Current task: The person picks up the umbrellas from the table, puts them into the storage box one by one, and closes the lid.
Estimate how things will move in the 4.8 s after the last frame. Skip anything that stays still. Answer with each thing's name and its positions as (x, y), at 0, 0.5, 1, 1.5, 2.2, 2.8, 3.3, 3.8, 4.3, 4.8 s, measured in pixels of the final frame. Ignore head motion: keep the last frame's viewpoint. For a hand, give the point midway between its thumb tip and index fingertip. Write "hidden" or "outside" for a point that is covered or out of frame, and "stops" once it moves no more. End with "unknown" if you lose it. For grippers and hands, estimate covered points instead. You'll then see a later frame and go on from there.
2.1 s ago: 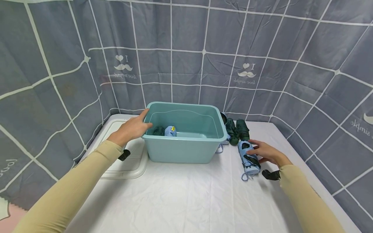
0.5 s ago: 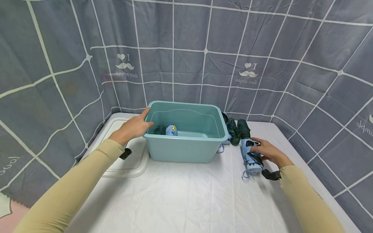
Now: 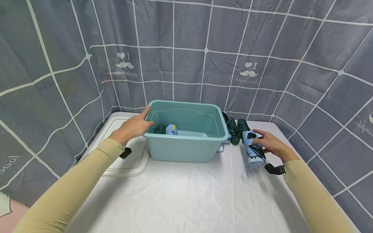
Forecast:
light blue folded umbrella with black patches: (252, 148) (251, 136) (246, 128) (236, 121) (218, 115) (202, 119) (193, 124) (188, 129) (184, 131) (183, 131)
right hand: (250, 136) (248, 124) (242, 115) (232, 107) (213, 103) (195, 107) (185, 113) (179, 121) (177, 126) (177, 128)

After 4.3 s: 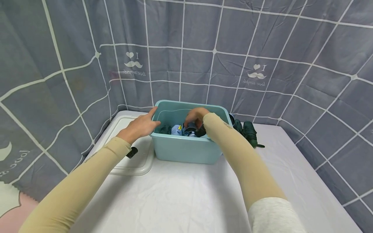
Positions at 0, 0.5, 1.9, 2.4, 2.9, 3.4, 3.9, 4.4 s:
right hand: (184, 127) (183, 128) (198, 116) (209, 111) (230, 110) (241, 117) (241, 124) (235, 123)

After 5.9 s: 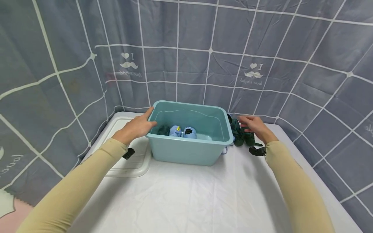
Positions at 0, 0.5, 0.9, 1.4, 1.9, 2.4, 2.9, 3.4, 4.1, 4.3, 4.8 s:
dark green folded umbrella: (249, 136) (249, 136) (249, 136) (247, 132) (247, 133) (248, 133) (249, 132) (252, 129) (250, 119) (247, 116) (237, 112)
right hand: (237, 117) (244, 118) (245, 121) (246, 127) (247, 129) (249, 129) (250, 127) (252, 123) (249, 112) (246, 109) (235, 105)

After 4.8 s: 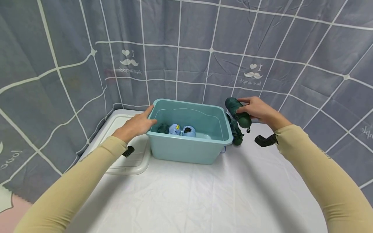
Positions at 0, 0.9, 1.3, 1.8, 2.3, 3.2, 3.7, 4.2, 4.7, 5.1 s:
dark green folded umbrella: (238, 112) (213, 117) (208, 122) (205, 127) (202, 132) (199, 134) stops
right hand: (235, 105) (207, 112) (202, 119) (199, 124) (196, 130) (194, 133) (195, 123) (207, 108) (225, 104) (236, 107)

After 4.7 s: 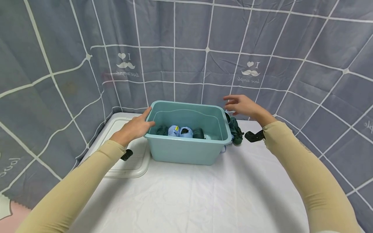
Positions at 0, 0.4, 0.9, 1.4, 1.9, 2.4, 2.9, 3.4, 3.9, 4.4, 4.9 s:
right hand: (222, 103) (233, 106) (236, 111) (237, 115) (236, 120) (235, 123) (233, 125) (233, 127) (235, 128) (238, 126) (239, 121)

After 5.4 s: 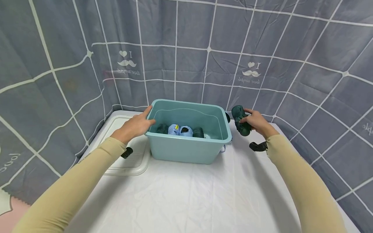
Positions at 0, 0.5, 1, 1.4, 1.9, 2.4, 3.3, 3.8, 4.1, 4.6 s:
dark green loosely folded umbrella: (241, 120) (239, 115) (233, 113) (223, 114) (214, 119) (213, 124) (211, 132) (208, 133) stops
right hand: (240, 115) (238, 109) (229, 105) (218, 107) (207, 114) (204, 120) (203, 131) (199, 124) (202, 117) (210, 108)

